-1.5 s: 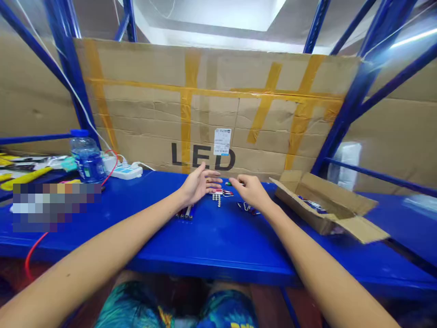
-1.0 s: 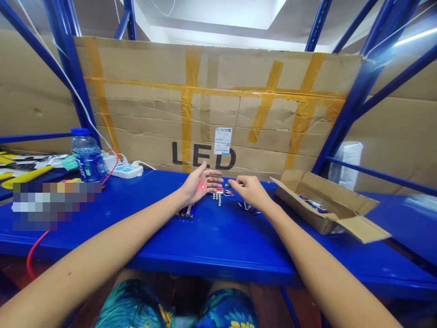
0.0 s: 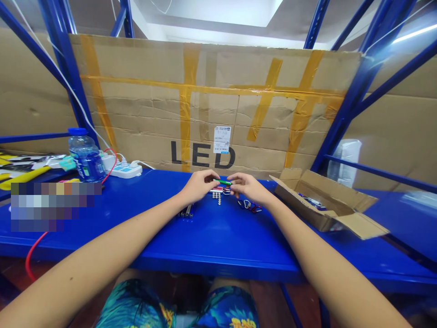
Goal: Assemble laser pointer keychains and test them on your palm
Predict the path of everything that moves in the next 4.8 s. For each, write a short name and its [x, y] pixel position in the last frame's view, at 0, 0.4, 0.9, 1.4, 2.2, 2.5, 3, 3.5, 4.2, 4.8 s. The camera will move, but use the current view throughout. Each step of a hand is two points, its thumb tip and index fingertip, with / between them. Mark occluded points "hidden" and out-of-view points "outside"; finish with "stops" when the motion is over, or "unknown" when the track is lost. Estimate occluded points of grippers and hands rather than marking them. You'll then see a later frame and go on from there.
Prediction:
left hand: [219, 183]/[220, 181] [216, 182]/[217, 180] [213, 179]/[214, 179] [213, 184]/[214, 184] [212, 184]/[216, 185] [213, 183]/[215, 184] [205, 179]/[205, 181] [199, 184]/[199, 186] stops
right hand: [229, 189]/[228, 180] [228, 184]/[231, 183] [229, 181]/[224, 182] [228, 185]/[223, 185] [230, 186]/[226, 189] [230, 185]/[226, 189] [236, 183]/[231, 186] [235, 187]/[230, 190] [237, 190]/[231, 190] [240, 191]/[231, 190]

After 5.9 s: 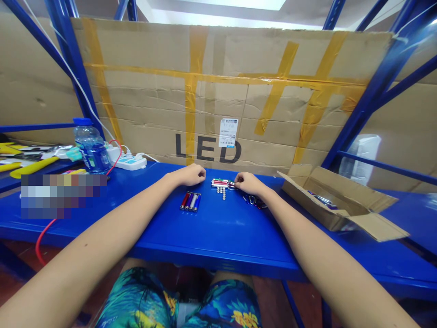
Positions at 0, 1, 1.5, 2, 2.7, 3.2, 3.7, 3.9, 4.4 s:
blue laser pointer: [197, 201] [197, 201] [197, 202] [204, 196] [253, 187] [247, 184] [246, 185] [247, 185] [244, 178]
left hand: [203, 180]/[203, 182] [200, 191]/[200, 193] [200, 191]/[199, 193] [204, 192]/[201, 191] [221, 207]/[214, 198] [217, 189]/[216, 191] [224, 195]/[224, 197] [225, 197]/[225, 199] [216, 196]/[221, 199]
right hand: [235, 185]/[235, 184] [238, 179]/[235, 181] [206, 201]/[196, 205] [203, 203]/[205, 207] [249, 184]/[249, 177] [245, 184]/[239, 183] [244, 184]/[239, 185] [244, 184]/[238, 185] [238, 182]/[239, 177]

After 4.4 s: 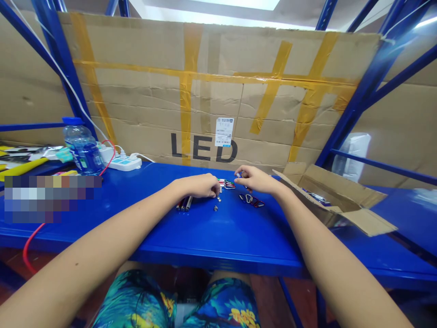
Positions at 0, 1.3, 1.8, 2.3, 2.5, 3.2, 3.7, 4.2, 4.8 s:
blue laser pointer: [240, 177] [231, 179] [233, 179] [235, 177] [234, 179] [233, 181] stops
silver button battery: [219, 193] [228, 172] hidden hidden hidden hidden hidden hidden hidden
left hand: [213, 195]/[217, 199] [227, 173]/[231, 174] [220, 179]/[225, 181] [215, 198]/[219, 200] [218, 191]/[221, 193] [225, 182]/[233, 179] [217, 190]/[220, 193] [214, 199]/[217, 201] [227, 181]/[230, 182]
right hand: [234, 181]/[235, 177] [228, 180]/[229, 183] [233, 181]/[230, 181] [234, 183]/[230, 182] [234, 183]/[230, 182] [232, 186]/[227, 186] [234, 184]/[230, 183] [232, 190]/[228, 189] [231, 189]/[226, 187]

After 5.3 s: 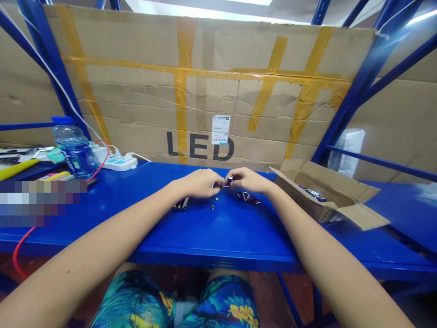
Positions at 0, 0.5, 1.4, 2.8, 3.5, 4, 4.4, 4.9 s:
blue laser pointer: [230, 179] [229, 181] [225, 177] [224, 171] stops
small silver end cap: [212, 207] [212, 207] [212, 207] [226, 168] stops
left hand: [217, 188]/[222, 191] [214, 201]/[216, 203] [225, 178]/[226, 175] [225, 171]/[227, 170] [222, 173]/[224, 174] stops
right hand: [232, 186]/[227, 185] [231, 187]/[226, 187] [223, 185]/[220, 185] [226, 167]/[230, 169] [226, 171]/[224, 177] [231, 173]/[224, 175] [229, 173]/[227, 179] [225, 169]/[229, 180]

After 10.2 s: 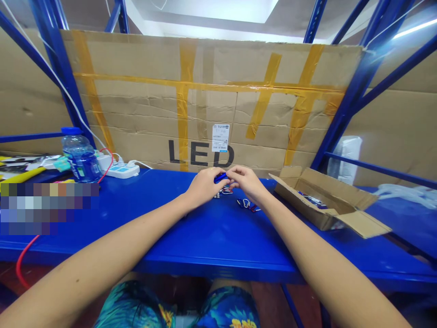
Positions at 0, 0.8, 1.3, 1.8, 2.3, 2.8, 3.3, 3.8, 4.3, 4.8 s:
small carabiner clip: [240, 202] [239, 202] [230, 181] [230, 179] [231, 176] [231, 175] [235, 173] hidden hidden hidden
left hand: [228, 179]/[228, 176] [225, 178]/[224, 179] [224, 179]/[226, 176] [224, 177]/[223, 178] [226, 179]/[225, 176] [227, 178]/[224, 181] [219, 170]/[218, 170] [228, 177]/[227, 179] [197, 149]/[215, 163] [196, 151]/[216, 163]
right hand: [225, 172]/[229, 176] [240, 205]/[240, 204] [231, 183]/[232, 183] [229, 176]/[234, 178] [231, 177]/[236, 176] [232, 175]/[236, 179] [234, 172]/[235, 173] [229, 182]/[230, 187] [234, 177]/[236, 185] [234, 171]/[241, 181]

